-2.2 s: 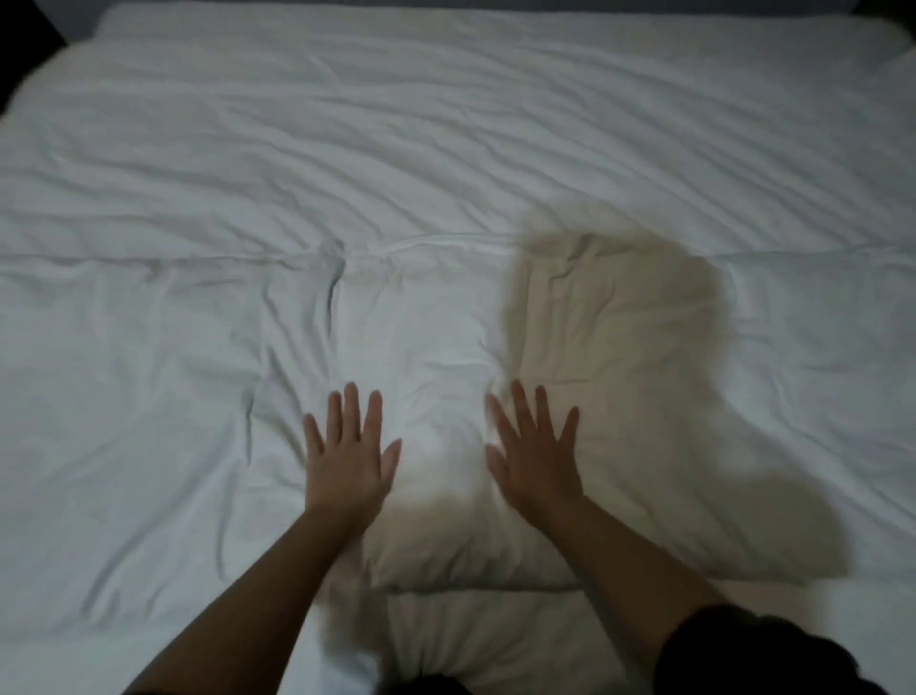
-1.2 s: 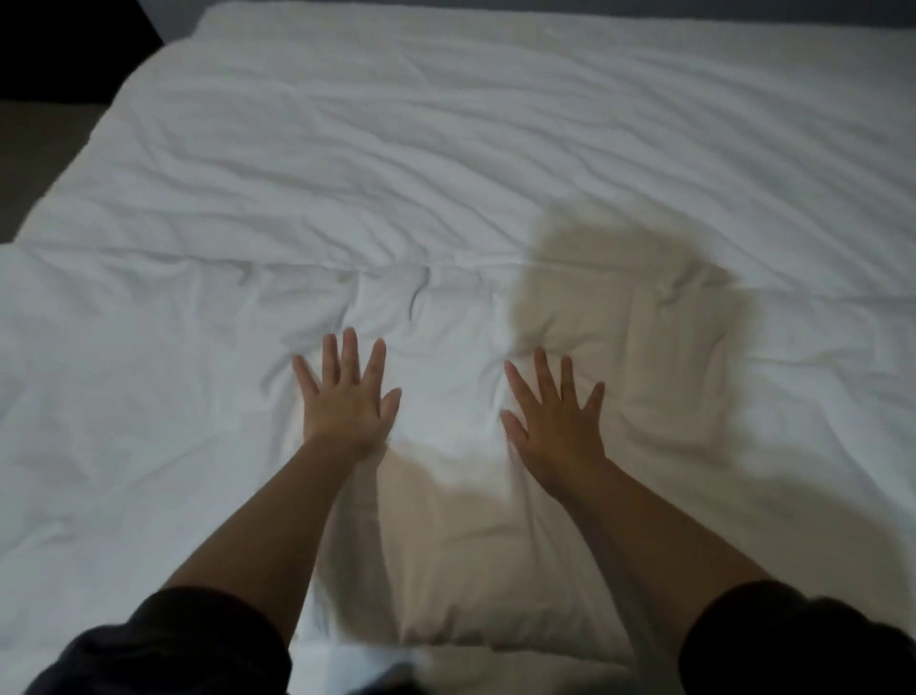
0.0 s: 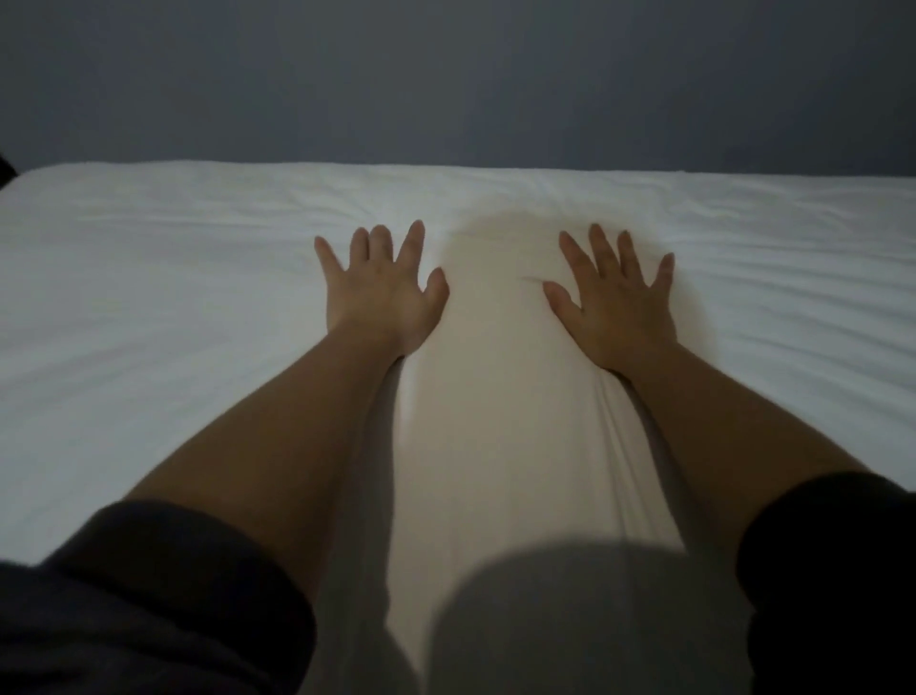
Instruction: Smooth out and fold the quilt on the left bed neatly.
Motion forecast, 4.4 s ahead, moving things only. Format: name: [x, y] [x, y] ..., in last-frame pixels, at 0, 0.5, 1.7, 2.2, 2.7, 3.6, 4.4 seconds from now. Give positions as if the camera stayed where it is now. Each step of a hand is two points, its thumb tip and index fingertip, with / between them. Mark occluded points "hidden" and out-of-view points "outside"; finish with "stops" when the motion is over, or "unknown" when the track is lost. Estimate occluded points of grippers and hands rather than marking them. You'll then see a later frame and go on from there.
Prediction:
white quilt: [487, 444] [522, 548] hidden hidden hidden hidden hidden
left hand: [435, 271]/[411, 226] [422, 328]/[411, 319] unknown
right hand: [548, 285]/[568, 238] [628, 357]/[625, 346] unknown

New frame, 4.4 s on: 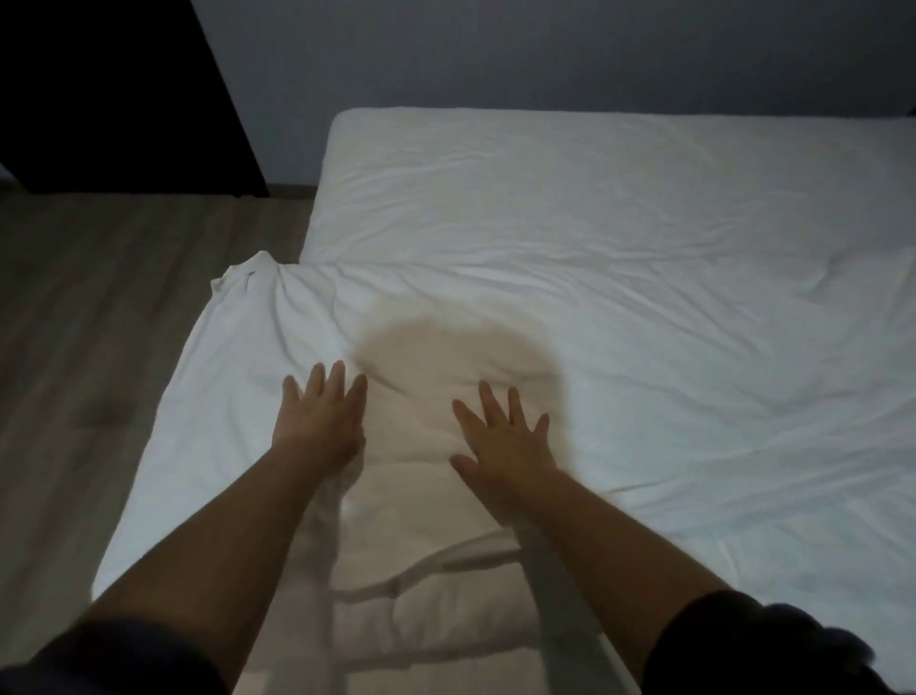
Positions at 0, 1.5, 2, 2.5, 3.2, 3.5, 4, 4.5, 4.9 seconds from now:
white quilt: [587, 430] [419, 352] [447, 360] [573, 426] [737, 433] [787, 418] [845, 426] outside outside
left hand: [357, 408]/[359, 367] [208, 267]/[203, 259] [294, 280]/[298, 259] [428, 430]/[388, 393] [705, 554]/[705, 519] [795, 511]/[796, 475] [818, 530]/[811, 502] outside outside
right hand: [451, 452]/[457, 397] [337, 294]/[350, 274] [356, 316]/[374, 297] [564, 447]/[578, 410] [887, 519]/[854, 470] outside outside outside outside

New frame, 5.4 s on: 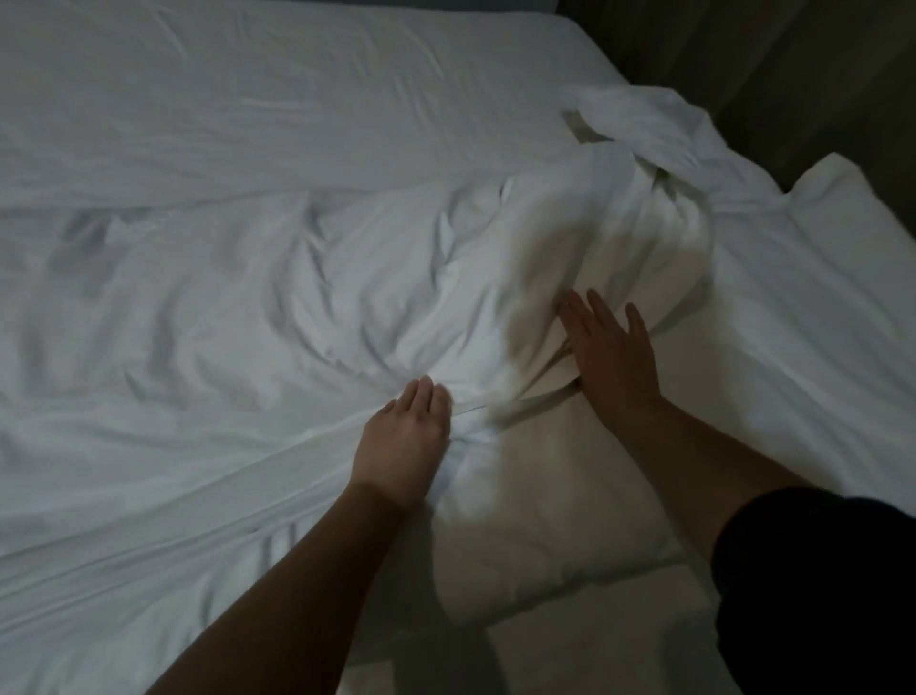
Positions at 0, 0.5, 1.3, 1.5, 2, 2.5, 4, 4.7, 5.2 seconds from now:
white quilt: [401, 373] [524, 340] [580, 289] [589, 288] [747, 289] [727, 350] [803, 271] [725, 306] [616, 342]
left hand: [418, 458]/[423, 412] [540, 366]/[521, 358] [657, 310]/[621, 252] [653, 311]/[618, 255] [903, 342]/[812, 273] [740, 445]/[740, 413] [846, 84]/[802, 56] [732, 311]/[696, 274] [621, 464]/[566, 405]
right hand: [596, 359]/[570, 314] [654, 301]/[645, 281] [705, 214]/[751, 162] [765, 202]/[766, 195] outside outside outside outside [749, 454]/[702, 388]

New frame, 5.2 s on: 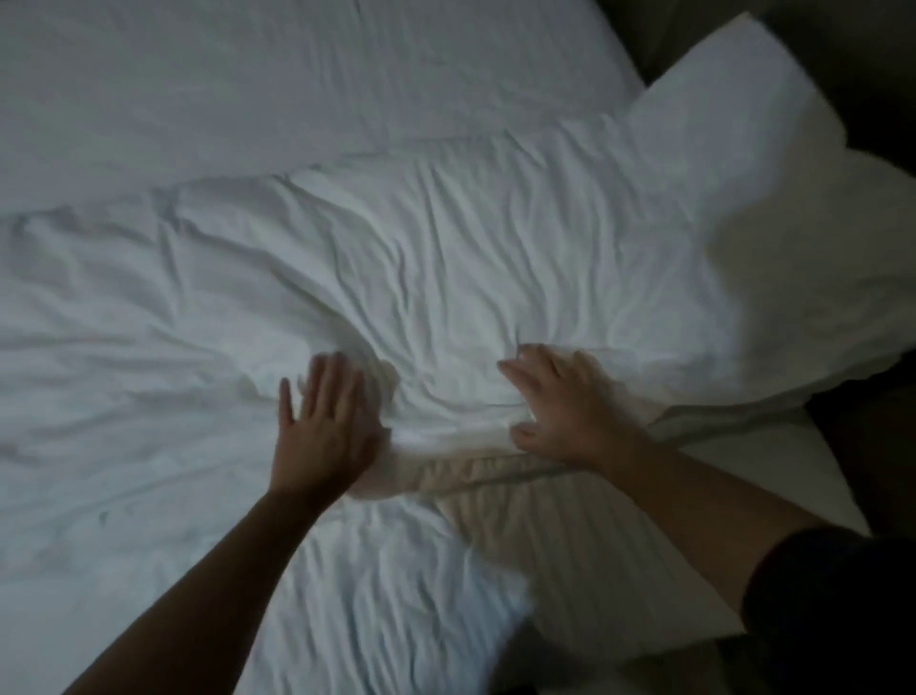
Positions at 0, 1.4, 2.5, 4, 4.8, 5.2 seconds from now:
white quilt: [401, 322] [370, 313] [540, 286] [226, 368] [90, 364] [8, 391]
left hand: [384, 430]/[355, 377] [306, 263]/[267, 233] [584, 306]/[561, 266] [177, 414]/[146, 369] [64, 342]/[53, 296] outside
right hand: [515, 429]/[505, 364] [390, 260]/[397, 221] [644, 268]/[647, 237] [247, 402]/[249, 357] [84, 352]/[98, 306] [10, 381]/[22, 334]

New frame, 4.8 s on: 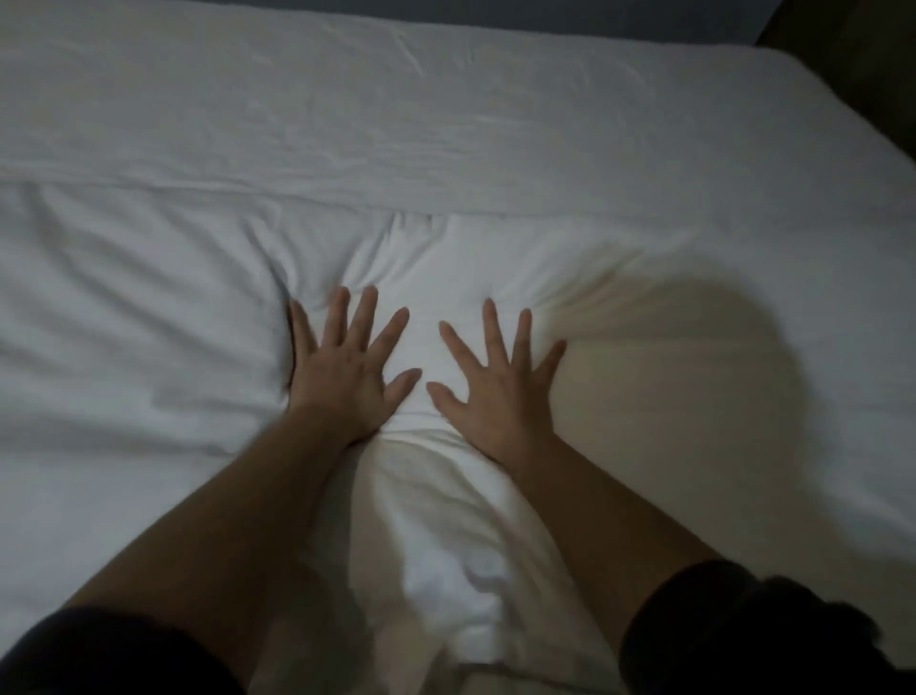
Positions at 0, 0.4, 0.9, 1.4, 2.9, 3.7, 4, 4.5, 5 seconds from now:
white quilt: [429, 401] [304, 422] [287, 474] [321, 528] outside outside outside [793, 606] [793, 606]
left hand: [421, 365]/[405, 303] [264, 365]/[245, 300] outside/[245, 597] outside outside outside outside outside/[816, 671] outside
right hand: [433, 384]/[449, 326] [321, 408]/[343, 344] outside/[369, 579] outside outside/[34, 390] outside/[101, 581] outside/[310, 609] outside outside

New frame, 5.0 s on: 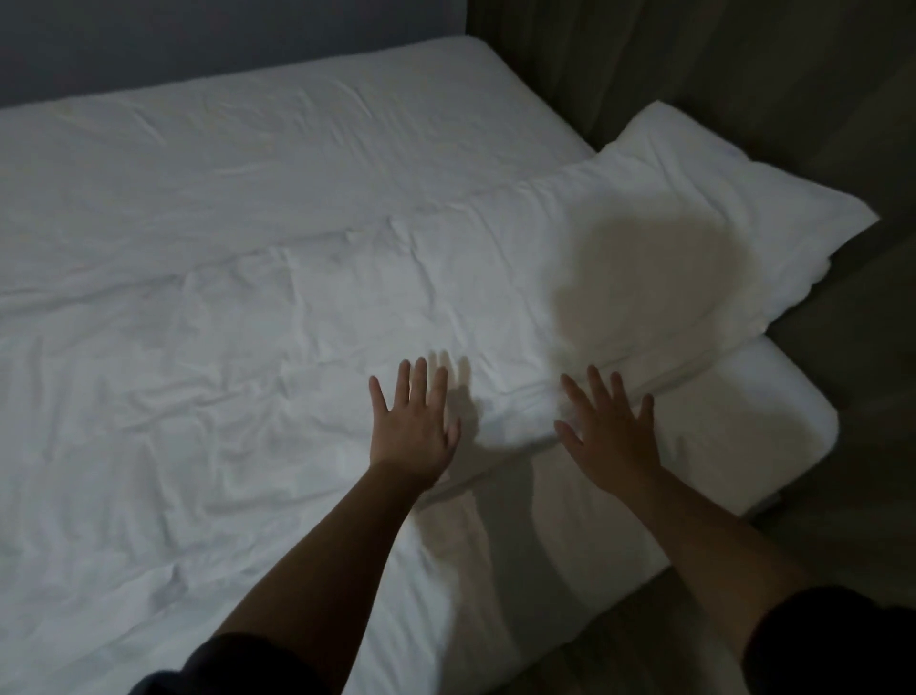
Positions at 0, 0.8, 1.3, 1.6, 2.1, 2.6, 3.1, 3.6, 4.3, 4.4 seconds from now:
white quilt: [386, 373] [575, 285] [609, 271] [604, 271] [467, 308] [442, 329] [422, 334] [247, 414] [380, 361] [393, 352]
left hand: [458, 411]/[437, 366] [643, 353]/[621, 319] [694, 347]/[680, 318] [701, 291]/[679, 297] [508, 236]/[520, 260] [545, 288]/[492, 305] [466, 273]/[469, 290] [202, 427]/[134, 413] [393, 346]/[351, 319] [396, 337]/[359, 307]
right hand: [556, 417]/[565, 373] [726, 299]/[751, 294] [756, 275]/[764, 287] [743, 255]/[746, 242] [581, 336]/[553, 329] [582, 315]/[567, 315] [579, 268]/[588, 251] [414, 336]/[439, 299] [452, 293]/[460, 308] [467, 276]/[466, 294]

